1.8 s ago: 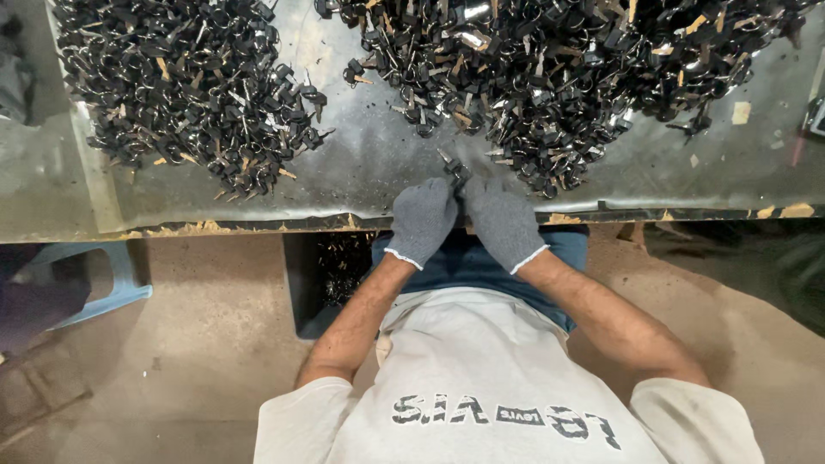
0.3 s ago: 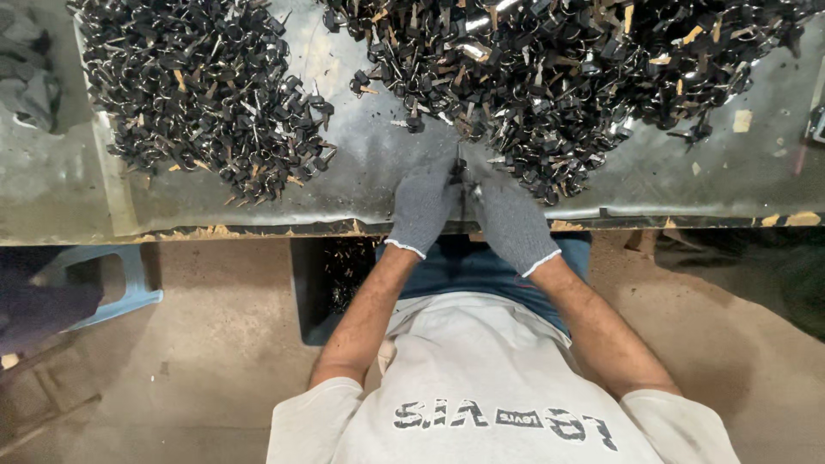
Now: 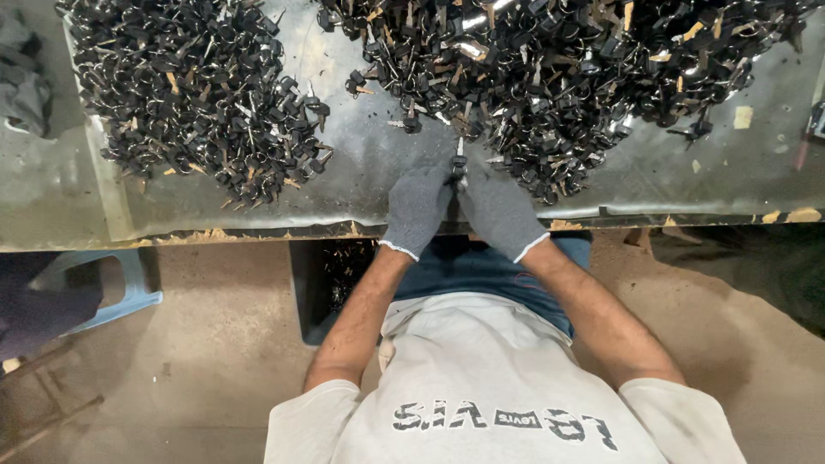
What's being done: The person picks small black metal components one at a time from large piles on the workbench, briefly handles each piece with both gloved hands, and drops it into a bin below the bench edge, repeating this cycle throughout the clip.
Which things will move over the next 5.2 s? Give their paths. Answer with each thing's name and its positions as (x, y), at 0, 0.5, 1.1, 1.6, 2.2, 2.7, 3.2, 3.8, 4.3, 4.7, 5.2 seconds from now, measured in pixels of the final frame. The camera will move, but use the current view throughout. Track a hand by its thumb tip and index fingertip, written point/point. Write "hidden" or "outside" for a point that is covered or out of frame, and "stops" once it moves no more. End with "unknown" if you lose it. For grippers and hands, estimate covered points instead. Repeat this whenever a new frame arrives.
left hand: (448, 188)/(448, 173) (445, 187)/(446, 170) (445, 188)/(446, 161) (444, 194)/(441, 164) (453, 200)/(447, 200) (447, 185)/(444, 179) (453, 197)/(445, 196) (458, 183)/(459, 166) (448, 190)/(451, 179) (448, 192)/(460, 171) (455, 199)/(446, 200)
right hand: (466, 195)/(477, 157) (471, 193)/(475, 162) (469, 193)/(473, 160) (462, 190)/(467, 154) (474, 208)/(479, 197) (471, 203)/(480, 184) (470, 192)/(475, 154) (464, 219)/(468, 196) (473, 193)/(478, 165) (469, 202)/(472, 176) (477, 201)/(480, 186)

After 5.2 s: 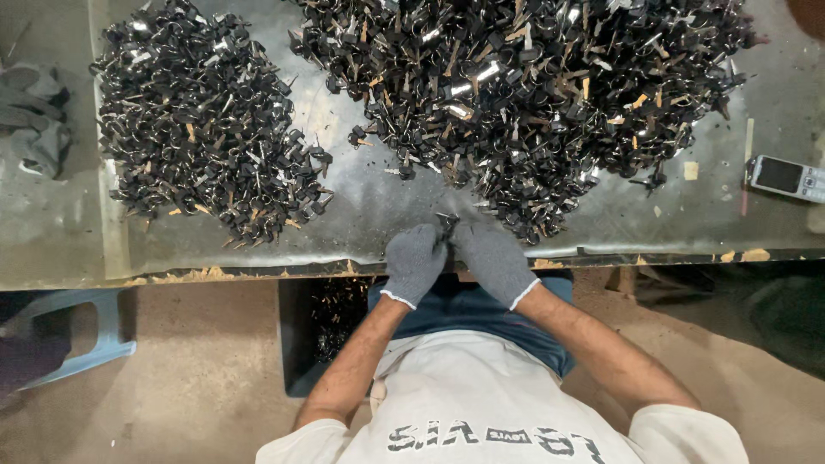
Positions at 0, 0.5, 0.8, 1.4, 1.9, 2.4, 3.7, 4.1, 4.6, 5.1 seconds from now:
black-headed keys on a ring: (405, 171) (405, 171) (405, 171) (413, 175) (449, 222) (450, 212) (447, 215) (446, 220) (446, 222) hidden
left hand: (444, 241)/(436, 242) (446, 245)/(442, 246) (447, 236)/(440, 241) (416, 184)/(408, 175) (436, 229)/(425, 196) (436, 233)/(440, 219) (436, 234)/(433, 203) (435, 237)/(432, 235) (444, 238)/(433, 240) (460, 225)/(456, 210)
right hand: (464, 243)/(467, 229) (465, 267)/(472, 229) (466, 236)/(469, 220) (460, 244)/(463, 211) (461, 250)/(463, 215) (463, 237)/(468, 227) (451, 229)/(458, 214) (460, 244)/(458, 218) (457, 239)/(463, 209) (454, 260)/(460, 242)

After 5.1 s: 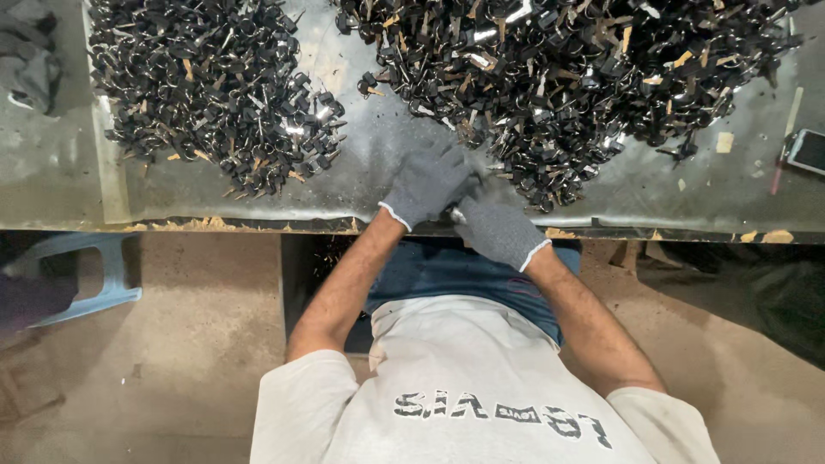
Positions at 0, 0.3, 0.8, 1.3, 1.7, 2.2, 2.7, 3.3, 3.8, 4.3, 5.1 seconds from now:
black-headed keys on a ring: hidden (457, 172) (473, 166) (471, 171) (461, 165) (463, 174) (465, 183) hidden hidden hidden hidden
black-headed keys on a ring: (369, 85) (369, 85) (369, 85) (369, 85) (369, 85) (369, 85) (369, 85) (361, 78) (478, 179) (462, 167) (465, 179)
left hand: (470, 186)/(467, 169) (459, 189)/(453, 170) (451, 189)/(455, 178) (451, 191)/(455, 179) (447, 191)/(456, 165) (453, 194)/(448, 186) (456, 201)/(450, 199) (383, 72)/(365, 78) (459, 199)/(463, 184) (456, 174)/(453, 157) (455, 200)/(455, 192)
right hand: (461, 222)/(469, 203) (475, 207)/(482, 177) (474, 196)/(481, 182) (476, 197)/(484, 187) (477, 199)/(480, 169) (476, 200)/(481, 172) (470, 201)/(478, 191) (465, 200)/(475, 177) (487, 209)/(492, 196) (478, 213)/(474, 176) (471, 204)/(479, 176)

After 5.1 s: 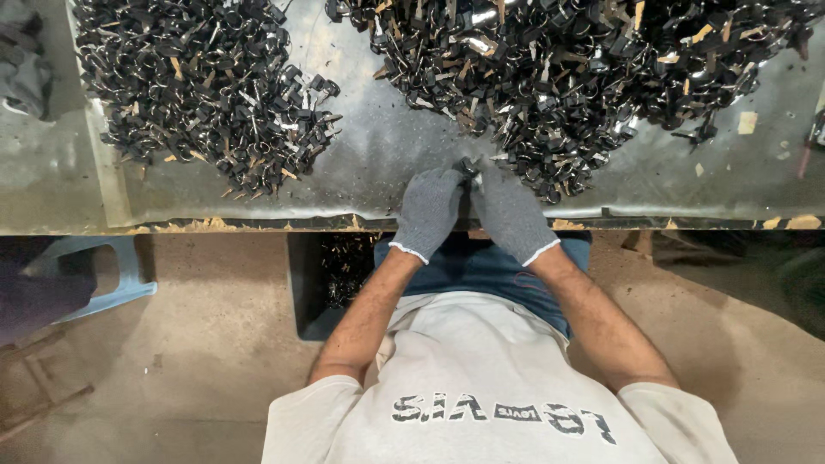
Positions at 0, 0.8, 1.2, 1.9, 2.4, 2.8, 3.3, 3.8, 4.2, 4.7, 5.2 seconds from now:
left hand: (458, 191)/(458, 184) (456, 195)/(455, 178) (459, 200)/(452, 199) (462, 212)/(446, 214) (451, 180)/(458, 168) (452, 186)/(456, 173) (454, 196)/(458, 186) (451, 195)/(456, 185) (449, 194)/(453, 170) (451, 192)/(456, 166) (456, 201)/(448, 198)
right hand: (475, 195)/(483, 165) (476, 190)/(484, 176) (477, 199)/(486, 177) (477, 208)/(479, 160) (483, 201)/(501, 186) (469, 201)/(475, 167) (477, 193)/(482, 174) (480, 195)/(485, 173) (475, 194)/(484, 177) (468, 195)/(476, 172) (482, 225)/(484, 201)

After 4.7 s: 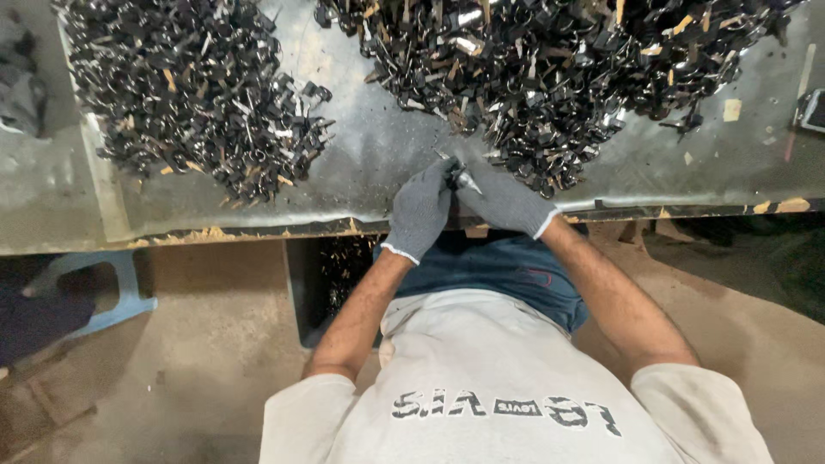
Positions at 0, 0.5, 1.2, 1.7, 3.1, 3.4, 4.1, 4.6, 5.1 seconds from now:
smaller pile of black keys: (192, 95) (192, 95) (192, 95) (192, 95) (211, 119) (193, 103) (165, 82) (193, 84) (193, 84)
left hand: (445, 190)/(449, 164) (451, 199)/(442, 197) (452, 196)/(448, 195) (449, 204)/(447, 198) (325, 123)/(274, 91) (313, 117)/(208, 130) (281, 68)/(264, 40) (482, 139)/(484, 109) (475, 148)/(462, 147)
right hand: (463, 193)/(469, 170) (477, 222)/(478, 199) (466, 203)/(470, 180) (473, 198)/(478, 176) (479, 216)/(480, 173) (488, 210)/(491, 180) (497, 212)/(503, 211) (485, 202)/(494, 174) (478, 207)/(484, 183)

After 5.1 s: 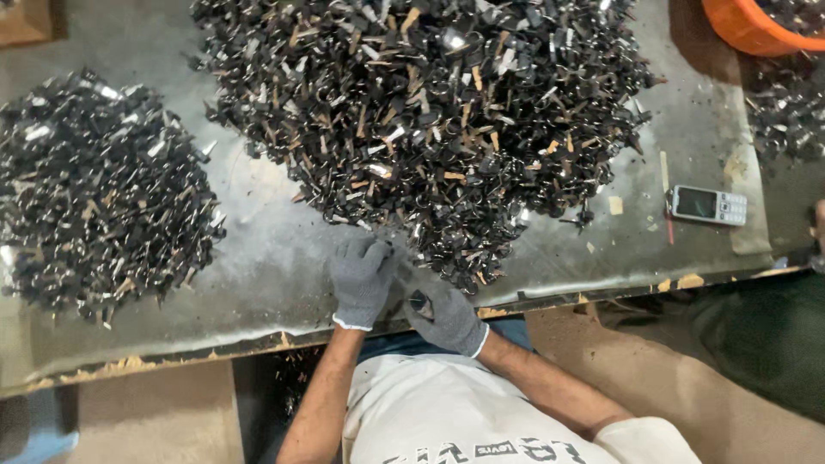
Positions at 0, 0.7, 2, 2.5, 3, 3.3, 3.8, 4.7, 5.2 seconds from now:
black-headed keys on a ring: (384, 240) (397, 304) (395, 271) (396, 275) (401, 266) stops
left hand: (398, 254)/(384, 253) (388, 312)/(390, 301) (382, 290)/(382, 278) (385, 290)/(384, 278) (380, 294)/(385, 270) (385, 294)/(379, 288) (389, 303)/(382, 300) (384, 288)/(379, 276) (383, 284)/(381, 278)
right hand: (408, 308)/(410, 285) (407, 313)/(407, 268) (404, 290)/(411, 277) (407, 286)/(416, 279) (396, 293)/(404, 282) (409, 297)/(414, 279) (403, 300)/(407, 274) (400, 298)/(408, 275) (416, 288)/(414, 272)

